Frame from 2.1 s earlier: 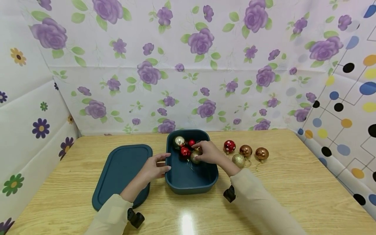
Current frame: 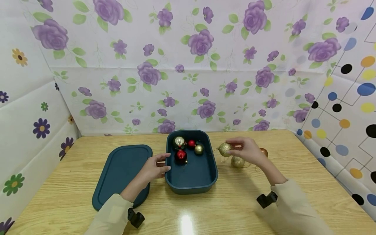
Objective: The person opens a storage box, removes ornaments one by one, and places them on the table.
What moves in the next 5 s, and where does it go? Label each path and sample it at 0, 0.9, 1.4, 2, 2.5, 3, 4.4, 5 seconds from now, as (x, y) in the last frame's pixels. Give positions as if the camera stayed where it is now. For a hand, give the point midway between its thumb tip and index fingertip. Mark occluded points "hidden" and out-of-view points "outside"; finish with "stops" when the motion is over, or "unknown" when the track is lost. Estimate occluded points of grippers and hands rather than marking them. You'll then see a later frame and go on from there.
gold glitter ball ornament: (225, 149) (257, 163) (259, 166) stops
right hand: (223, 146) (254, 159) (256, 161) (256, 162) (256, 157) (238, 148) (180, 154) (178, 155)

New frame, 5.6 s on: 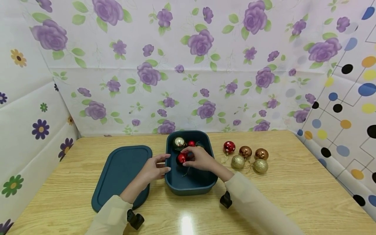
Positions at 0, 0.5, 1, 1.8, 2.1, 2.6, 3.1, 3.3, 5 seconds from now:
large shiny red ball ornament: (183, 159) (197, 158) (225, 160) (244, 171) stops
right hand: (180, 157) (195, 156) (222, 158) (240, 169) (241, 170) (242, 170) (243, 164) (238, 160) (192, 147)

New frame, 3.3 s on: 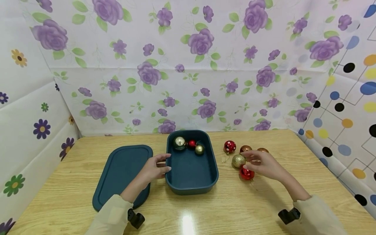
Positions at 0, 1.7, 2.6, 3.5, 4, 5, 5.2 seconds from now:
small matte gold ball ornament: (199, 150) (198, 149) (197, 149) (227, 147) (252, 158) (261, 175) (261, 176)
right hand: (238, 159) (193, 147) (194, 149) (224, 144) (248, 154) (256, 172) (255, 173)

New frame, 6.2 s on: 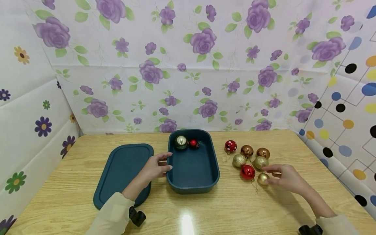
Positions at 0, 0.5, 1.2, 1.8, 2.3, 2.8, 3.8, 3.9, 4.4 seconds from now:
small red ball ornament: (193, 144) (193, 144) (193, 144) (193, 144) (192, 143) (192, 147) (220, 144) (227, 144) (263, 146)
right hand: (259, 173) (248, 165) (212, 144) (192, 140) (188, 142) (188, 146) (216, 143) (224, 142) (259, 143)

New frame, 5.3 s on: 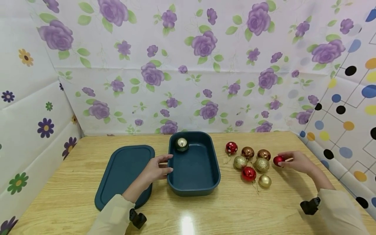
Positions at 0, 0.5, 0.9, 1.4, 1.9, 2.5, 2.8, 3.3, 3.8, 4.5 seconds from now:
shiny pale gold ball ornament: (182, 144) (182, 144) (182, 144) (182, 144) (182, 144) (182, 144) (182, 144) (181, 144) (178, 151) (182, 152)
right hand: (273, 158) (273, 161) (273, 161) (271, 153) (243, 143) (198, 141) (188, 143) (181, 145) (177, 149) (180, 151)

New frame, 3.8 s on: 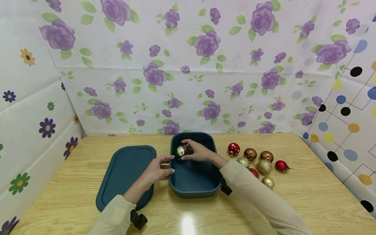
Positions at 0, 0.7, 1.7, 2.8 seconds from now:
shiny pale gold ball ornament: (180, 152) (184, 153) (232, 146) hidden
right hand: (179, 150) (182, 152) (229, 145) unknown

